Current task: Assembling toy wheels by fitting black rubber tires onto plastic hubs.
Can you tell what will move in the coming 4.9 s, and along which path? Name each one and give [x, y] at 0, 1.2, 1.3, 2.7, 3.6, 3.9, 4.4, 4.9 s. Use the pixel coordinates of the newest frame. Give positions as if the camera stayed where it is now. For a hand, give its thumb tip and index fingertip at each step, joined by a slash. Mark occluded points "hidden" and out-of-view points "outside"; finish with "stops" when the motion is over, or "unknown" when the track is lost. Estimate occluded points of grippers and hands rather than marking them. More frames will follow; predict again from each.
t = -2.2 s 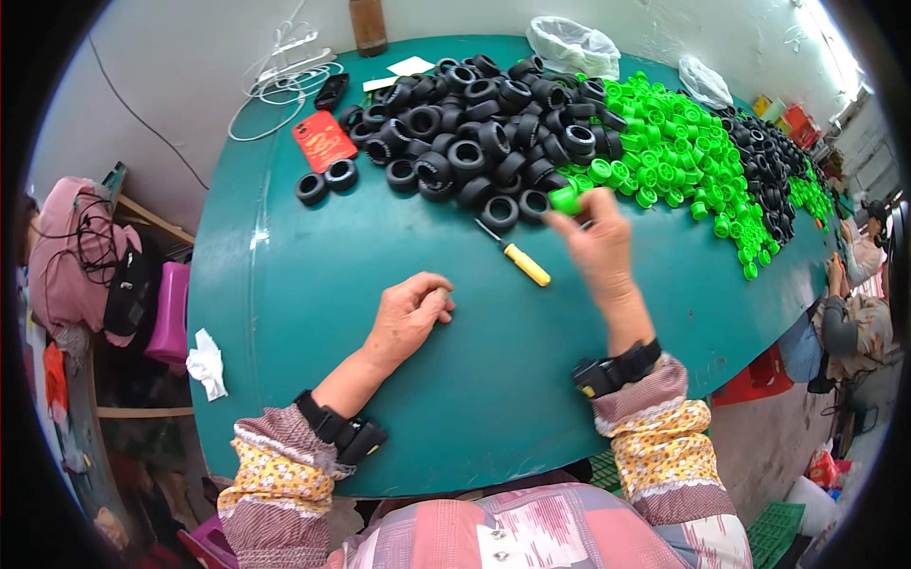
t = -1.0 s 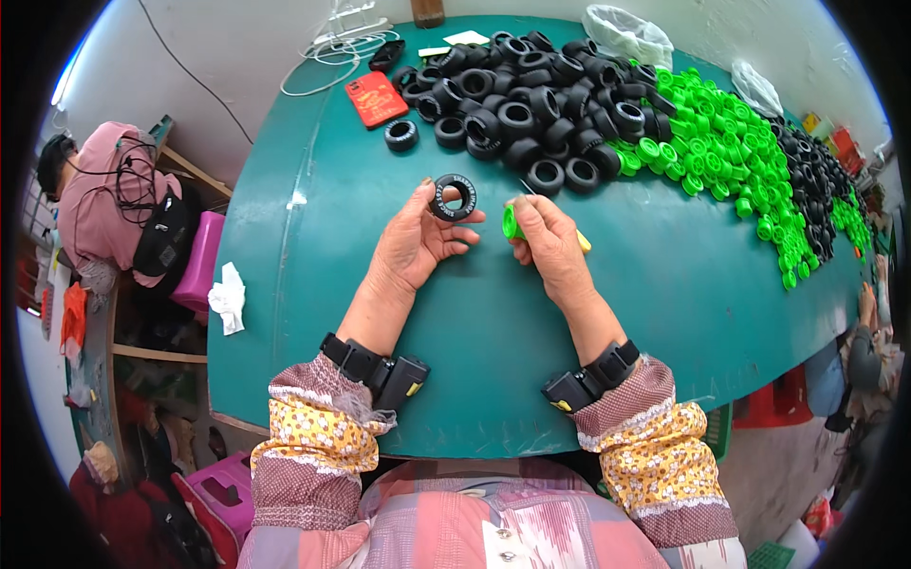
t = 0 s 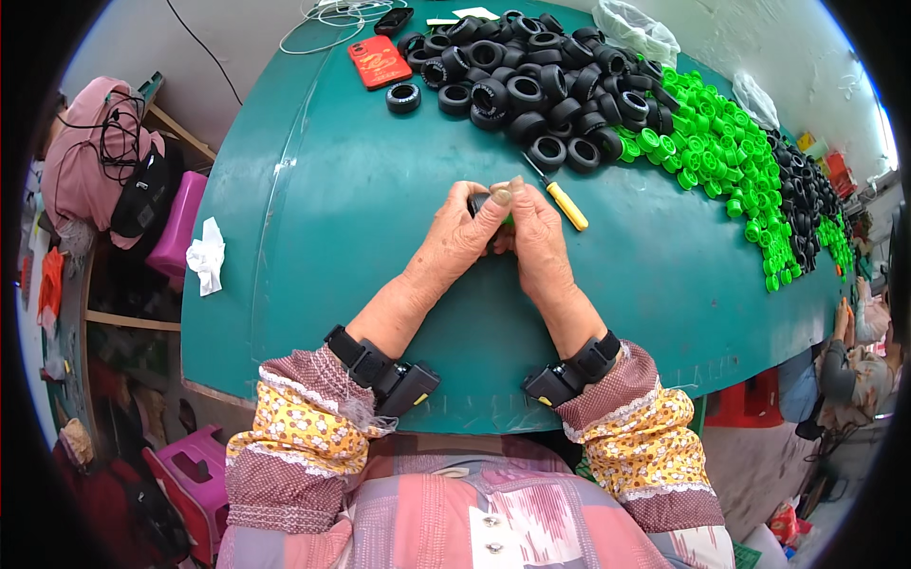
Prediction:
green plastic wheel hub: [508, 219] [470, 217] [468, 215] [479, 215] [478, 206] [470, 199] [478, 211] [483, 202]
black rubber toy tire: [480, 206] [451, 209] [451, 208] [476, 204] [482, 195] [473, 199] [481, 203] [473, 190]
left hand: [499, 188]/[488, 195] [472, 199]/[470, 183] [475, 200]/[467, 176] [478, 213]/[476, 198] [457, 185]/[467, 183] [460, 200]/[461, 184] [473, 193]/[478, 193] [483, 182]/[473, 183]
right hand: [516, 182]/[491, 193] [481, 205]/[488, 184] [481, 203]/[484, 185] [480, 209]/[479, 194] [490, 210]/[492, 179] [494, 208]/[491, 177] [489, 199]/[482, 202] [500, 189]/[476, 196]

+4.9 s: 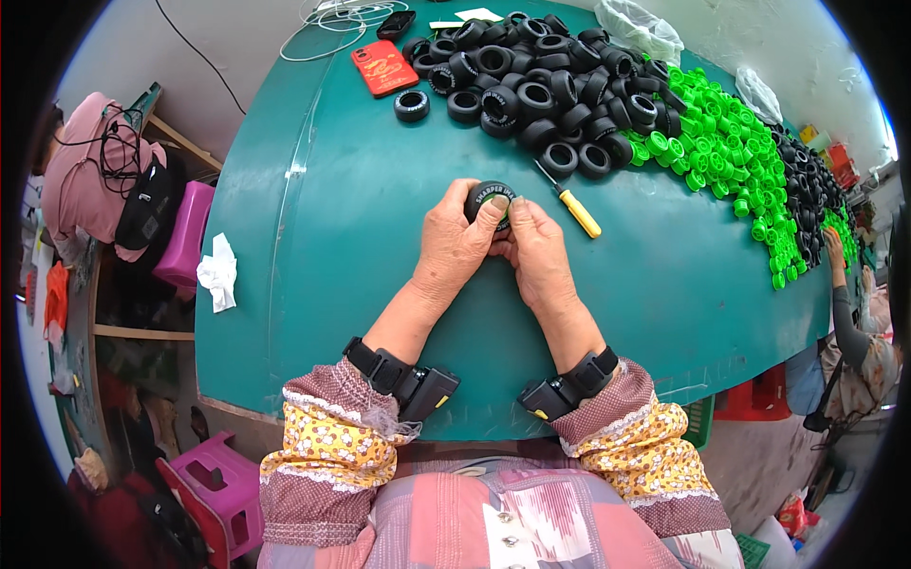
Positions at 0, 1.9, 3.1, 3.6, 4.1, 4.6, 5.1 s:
black rubber toy tire: [490, 203] [482, 208] [483, 211] [492, 225] [487, 205] [488, 222] [488, 222]
left hand: [497, 193]/[486, 193] [472, 174]/[476, 201] [468, 172]/[471, 208] [482, 182]/[480, 204] [467, 167]/[479, 205] [477, 173]/[476, 208] [480, 177]/[475, 207]
right hand: [513, 199]/[489, 206] [497, 202]/[482, 208] [498, 197]/[481, 212] [505, 198]/[486, 231] [499, 196]/[484, 221] [492, 203]/[486, 227] [500, 193]/[483, 228]

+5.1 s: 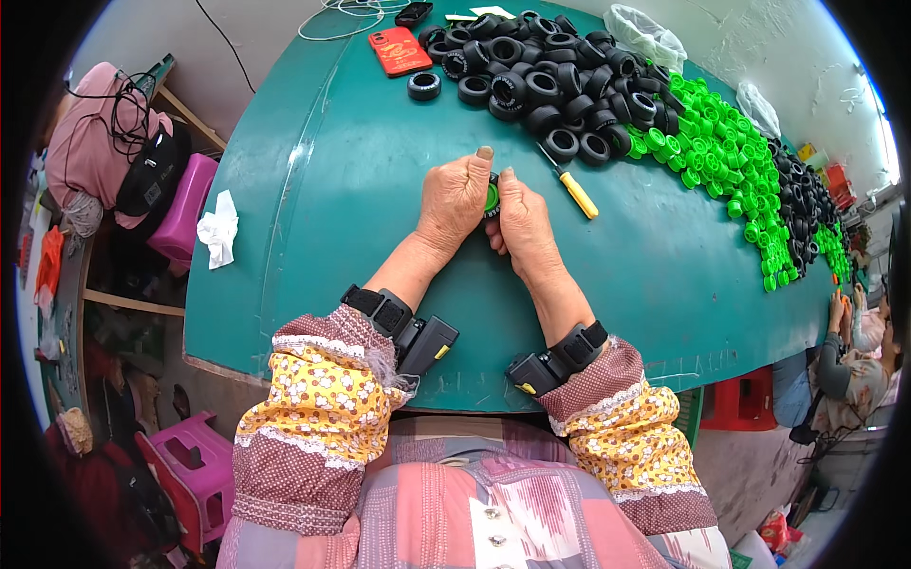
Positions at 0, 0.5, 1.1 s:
right hand: [506, 168]/[487, 202] [503, 172]/[488, 182] [501, 174]/[481, 191]

